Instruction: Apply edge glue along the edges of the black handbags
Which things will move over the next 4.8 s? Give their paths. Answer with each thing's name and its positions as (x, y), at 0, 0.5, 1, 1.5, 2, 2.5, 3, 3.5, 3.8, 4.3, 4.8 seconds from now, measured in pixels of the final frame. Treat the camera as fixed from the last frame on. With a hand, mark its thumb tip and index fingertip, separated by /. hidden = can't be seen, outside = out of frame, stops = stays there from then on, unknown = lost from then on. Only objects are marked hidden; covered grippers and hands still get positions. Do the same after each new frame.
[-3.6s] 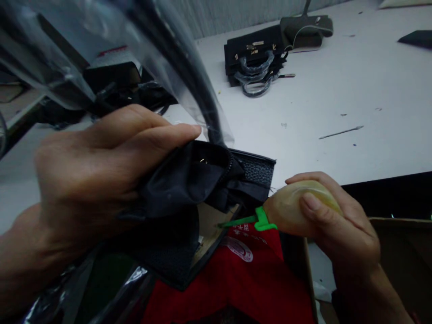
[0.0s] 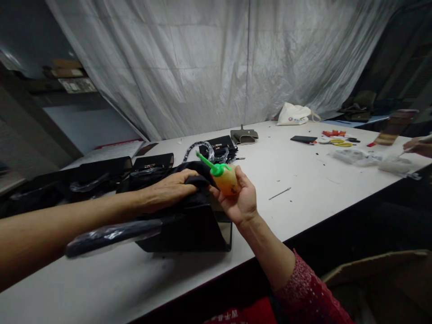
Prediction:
large black handbag with plastic-wrapped handles: (182, 219) (172, 220) (168, 215) (171, 219) (167, 235) (162, 253) (157, 262) (156, 265) stops
yellow glue bottle with green nozzle: (225, 180) (224, 181) (245, 181) (271, 191) (282, 204) (277, 215) (251, 213) (246, 211) (246, 212) (253, 208) (246, 213)
left hand: (199, 187)/(202, 184) (201, 196)/(196, 193) (183, 170)/(179, 172) (203, 187)/(197, 172) unknown
right hand: (236, 166)/(227, 166) (234, 169)/(225, 168) (253, 171)/(243, 169) (280, 179)/(269, 180) (294, 191)/(280, 187) (281, 206)/(278, 199) (249, 210)/(252, 201) (245, 210)/(247, 201) (243, 211)/(245, 202) (249, 206)/(251, 198) (244, 212)/(246, 203)

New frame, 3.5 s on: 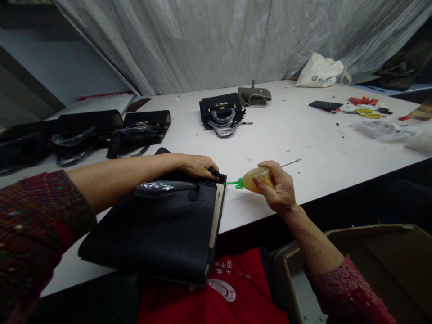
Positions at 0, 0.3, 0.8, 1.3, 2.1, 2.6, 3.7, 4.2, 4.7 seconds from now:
yellow glue bottle with green nozzle: (257, 180) (257, 180) (265, 177) (257, 182) (257, 194) (258, 213) (259, 218) (258, 228) (260, 232)
right hand: (256, 179)/(259, 169) (254, 179)/(257, 170) (262, 174)/(264, 166) (254, 180)/(257, 171) (255, 196)/(255, 185) (255, 211)/(254, 197) (259, 225)/(258, 205) (257, 230)/(255, 215) (258, 229)/(257, 217)

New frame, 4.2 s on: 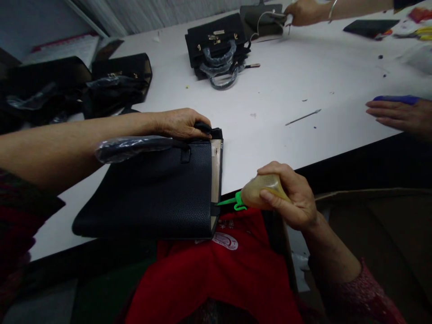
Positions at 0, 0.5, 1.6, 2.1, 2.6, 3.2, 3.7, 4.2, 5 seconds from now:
large black handbag with plastic-wrapped handles: (154, 184) (153, 184) (153, 185) (154, 185) (152, 176) (138, 140) (103, 145) (105, 150) (109, 160)
yellow glue bottle with green nozzle: (262, 192) (264, 196) (263, 193) (266, 193) (263, 186) (258, 150) (253, 156) (258, 147) (253, 154)
left hand: (211, 138)/(209, 139) (211, 138)/(209, 138) (211, 138)/(209, 138) (210, 138)/(209, 137) (199, 119)/(198, 117) (177, 98)/(178, 79) (172, 102)/(167, 92) (158, 125)/(168, 95) (147, 140)/(138, 115)
right hand: (260, 194)/(259, 178) (261, 193)/(261, 180) (263, 185)/(262, 178) (263, 185)/(263, 176) (259, 184)/(262, 170) (255, 148)/(261, 135) (250, 151)/(254, 139) (255, 145)/(260, 134) (250, 153)/(253, 140)

